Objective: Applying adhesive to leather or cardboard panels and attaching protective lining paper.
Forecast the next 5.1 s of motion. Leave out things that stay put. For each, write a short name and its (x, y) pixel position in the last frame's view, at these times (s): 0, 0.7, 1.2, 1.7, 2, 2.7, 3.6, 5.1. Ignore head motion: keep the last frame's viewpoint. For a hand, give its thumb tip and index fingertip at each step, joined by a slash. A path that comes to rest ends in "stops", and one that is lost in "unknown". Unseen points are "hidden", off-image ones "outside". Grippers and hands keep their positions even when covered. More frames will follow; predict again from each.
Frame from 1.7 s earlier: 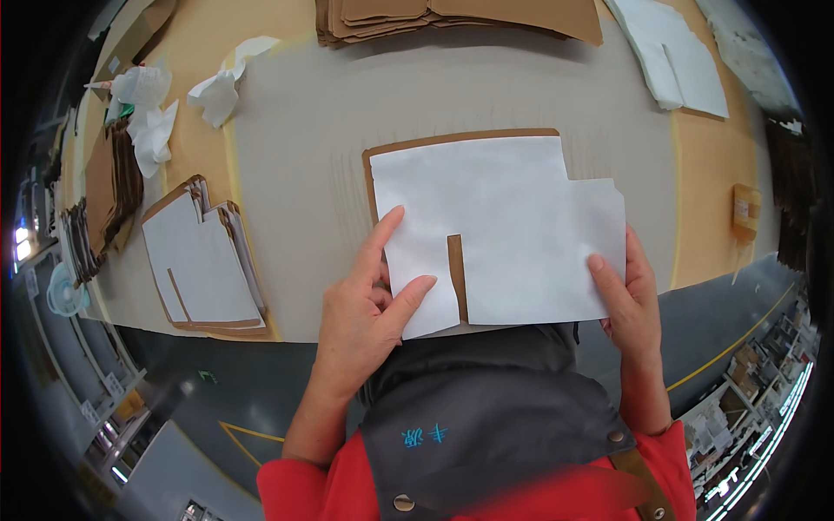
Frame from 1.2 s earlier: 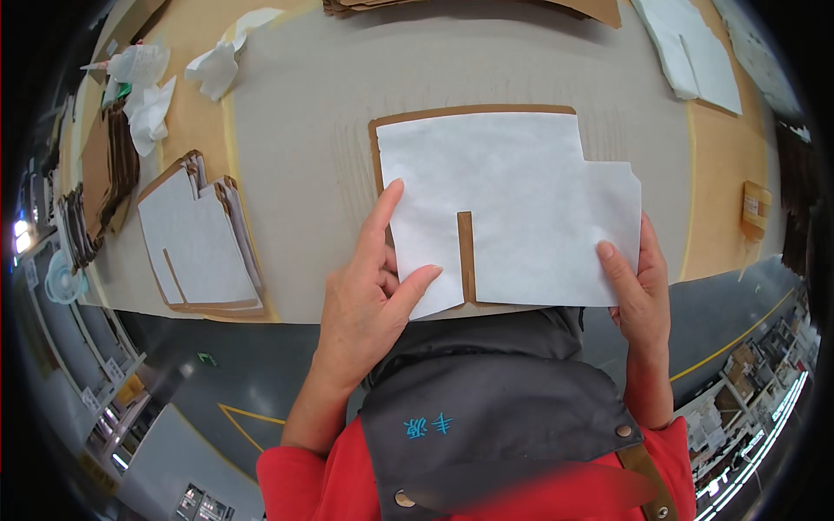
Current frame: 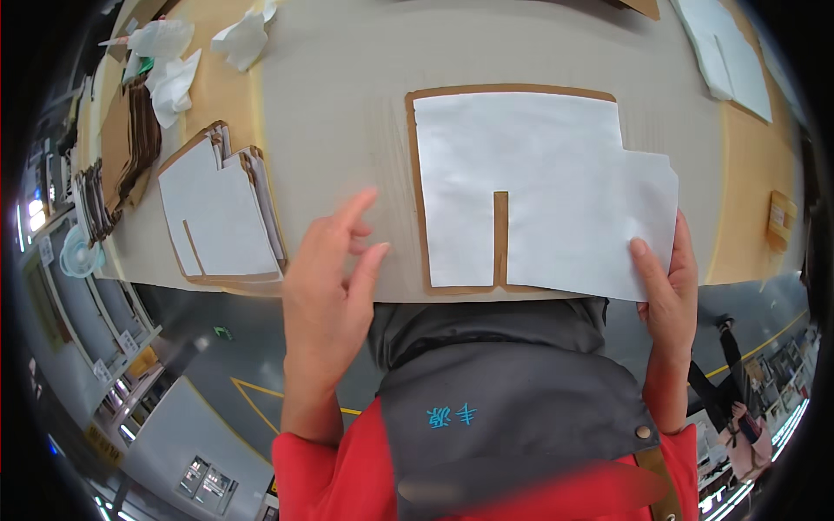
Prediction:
white lining sheet: (541, 193) (521, 166) (528, 163) (540, 168) (535, 174) (532, 188) stops
left hand: (382, 252)/(371, 190) (569, 207)/(606, 173) (570, 206)/(611, 179) (594, 228)/(634, 207) (586, 256)/(621, 240) (580, 274)/(619, 269) (418, 293)/(440, 271) (489, 319)/(496, 249)
right hand: (635, 240)/(643, 199) (622, 248)/(642, 197) (622, 254)/(650, 199) (622, 268)/(656, 212) (622, 284)/(661, 231) (640, 293)/(672, 249) (517, 283)/(478, 272) (505, 326)/(514, 244)

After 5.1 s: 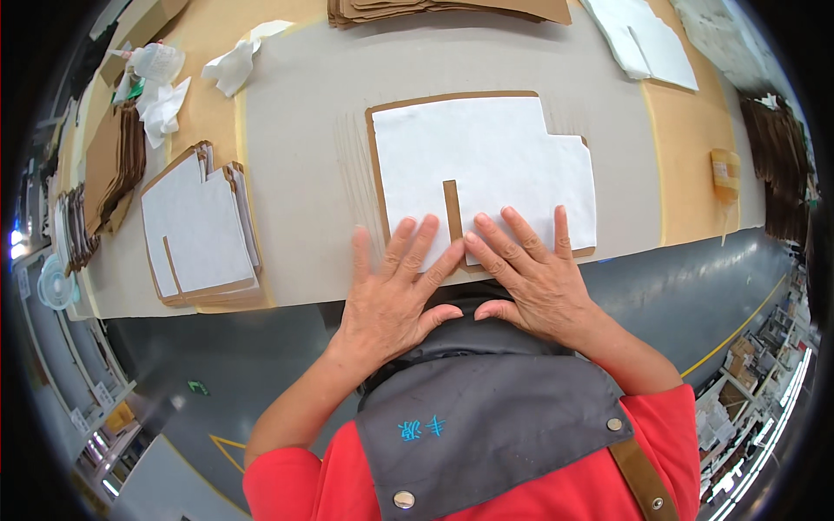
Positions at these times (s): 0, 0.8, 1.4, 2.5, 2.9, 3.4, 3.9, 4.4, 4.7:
thin white backing paper: hidden hidden hidden (434, 142) (448, 148) (467, 150) (542, 252) (661, 199) (646, 182)
left hand: (459, 313)/(456, 243) (461, 208)/(452, 141) (442, 191)/(407, 121) (382, 182)/(354, 136) (423, 162)/(407, 118) (402, 152)/(419, 140) (379, 154)/(415, 108) (528, 146)/(579, 126) (637, 179)/(647, 170)
right hand: (476, 317)/(472, 236) (501, 234)/(532, 146) (523, 186)/(553, 103) (462, 124)/(461, 120) (472, 153)/(471, 141) (492, 147)/(493, 121) (574, 303)/(590, 280) (683, 150)/(692, 147) (657, 127)/(662, 122)

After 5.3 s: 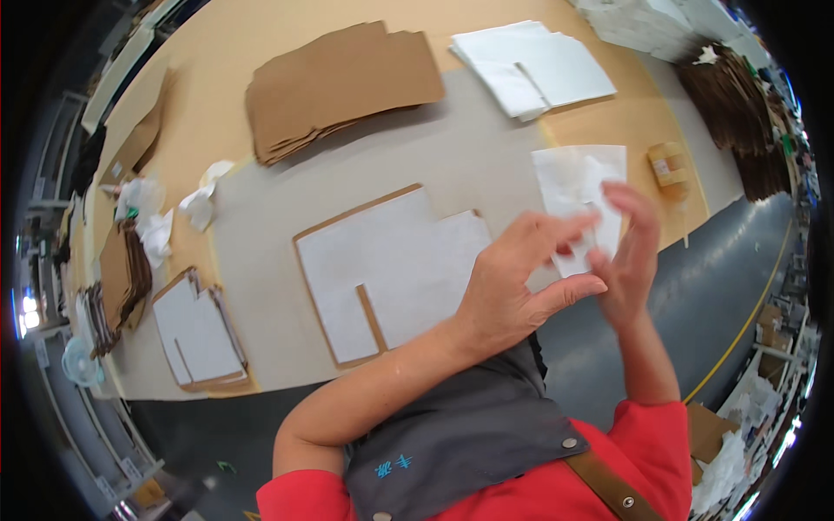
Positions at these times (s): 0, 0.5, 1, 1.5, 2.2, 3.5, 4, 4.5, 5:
white lining sheet: (394, 271) (394, 271) (394, 271) (415, 268) (397, 315) (190, 333) stops
brown notched panel: (388, 276) (388, 276) (388, 276) (412, 272) (396, 318) (190, 333) stops
brown notched panel: (348, 81) (348, 81) (348, 81) (348, 81) (348, 81) (343, 77) (335, 54) (348, 101) (325, 143)
left hand: (580, 280)/(590, 237) (336, 342)/(322, 298) (372, 301)/(353, 250) (366, 262)/(325, 218) (347, 322)/(291, 272) (166, 322)/(156, 310) (207, 182)/(223, 170) (263, 113)/(274, 93) (243, 193)/(264, 123)
right hand: (590, 238)/(612, 191) (423, 344)/(416, 264) (394, 318)/(376, 243) (416, 195)/(424, 170) (455, 274)/(451, 264) (314, 126)/(317, 123) (329, 68)/(332, 66) unknown

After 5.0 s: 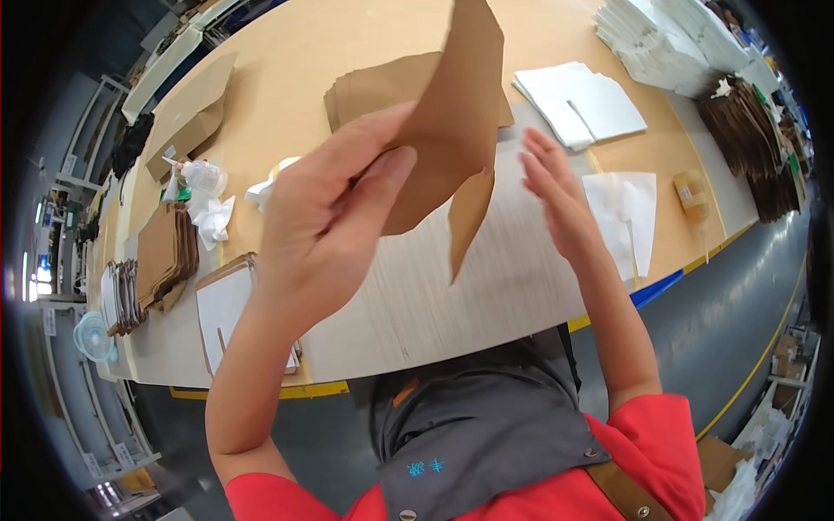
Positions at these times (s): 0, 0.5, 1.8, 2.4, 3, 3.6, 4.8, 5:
brown notched panel: (450, 137) (464, 269) (466, 277) stops
amber glue squeeze bottle: (691, 195) (691, 195) (694, 192) (697, 234) (600, 221) (463, 265) (500, 272) (523, 267)
left hand: (398, 154)/(420, 106) (387, 288)/(365, 243) (538, 302)/(543, 251) (453, 315)/(431, 257) (398, 318)/(383, 314) unknown
right hand: (530, 157)/(532, 133) (542, 247)/(541, 223) (684, 185)/(689, 183) (727, 253)/(701, 218) (644, 232)/(606, 203) (443, 327)/(468, 225) (477, 328)/(504, 246) (493, 316)/(532, 240)

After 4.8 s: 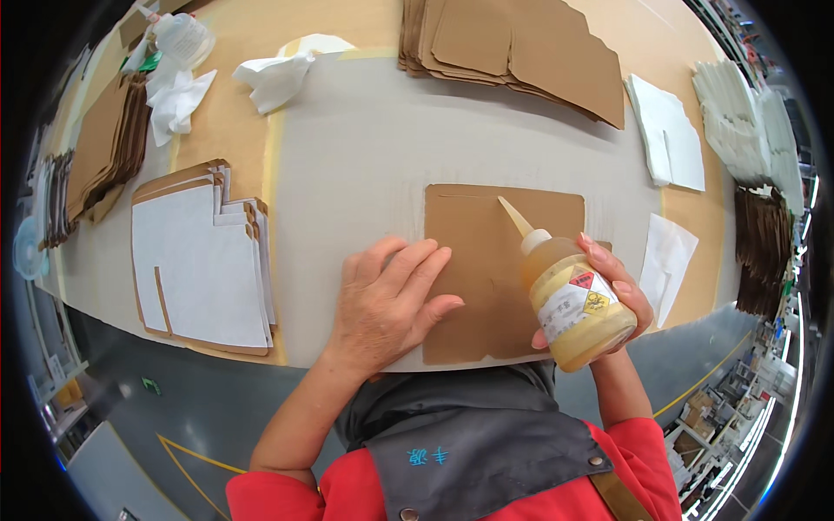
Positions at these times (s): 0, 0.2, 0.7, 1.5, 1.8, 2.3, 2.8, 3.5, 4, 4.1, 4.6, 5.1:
amber glue squeeze bottle: (573, 300) (596, 301) (638, 294) (647, 316) (652, 323) (663, 329) (650, 367) (628, 390) (601, 395) (596, 396) (640, 347) (572, 362)
left hand: (458, 301)/(443, 253) (458, 301)/(439, 253) (453, 301)/(429, 255) (448, 297)/(427, 252) (444, 296)/(426, 244) (442, 292)/(425, 236) (440, 286)/(431, 230) (433, 281)/(429, 228) (444, 284)/(435, 228) (446, 283)/(437, 228) (408, 273)/(437, 251) (404, 280)/(439, 261)
right hand: (521, 347)/(614, 292) (540, 338)/(636, 294) (587, 327)/(674, 283) (611, 354)/(679, 299) (609, 355)/(682, 309) (649, 360)/(692, 315) (635, 399)/(679, 351) (610, 424)/(657, 371) (569, 434)/(631, 371) (559, 437)/(628, 373) (657, 392)/(652, 310) (514, 402)/(618, 344)

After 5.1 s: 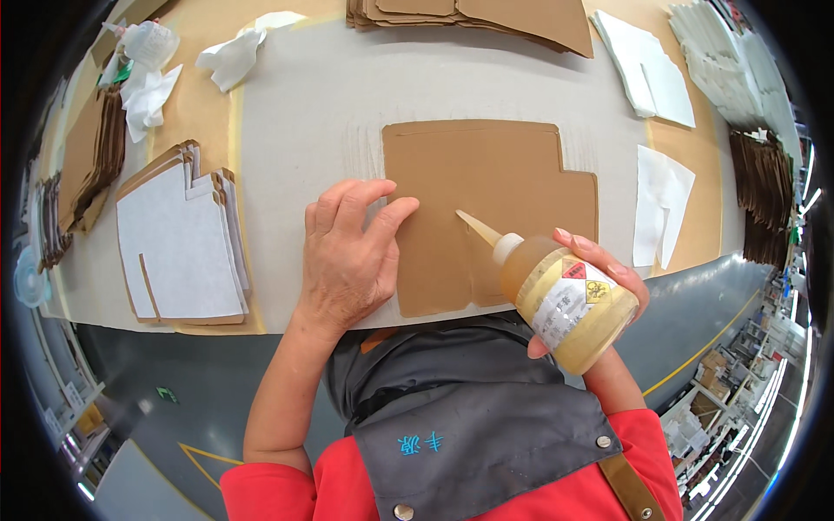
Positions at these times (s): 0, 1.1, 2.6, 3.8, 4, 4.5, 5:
amber glue squeeze bottle: (564, 301) (585, 354) (593, 278) (566, 138) (544, 124) (552, 182) (541, 267)
left hand: (376, 232)/(407, 206) (373, 225)/(405, 199) (366, 229)/(404, 197) (334, 219)/(367, 177) (342, 226)/(368, 176) (345, 223)/(370, 175) (333, 217)/(368, 171)
right hand: (505, 354)/(614, 274) (541, 409)/(625, 327) (609, 322)/(623, 232) (600, 159)/(568, 119) (574, 140)/(547, 105) (588, 204)/(563, 150) (560, 317)/(569, 203)

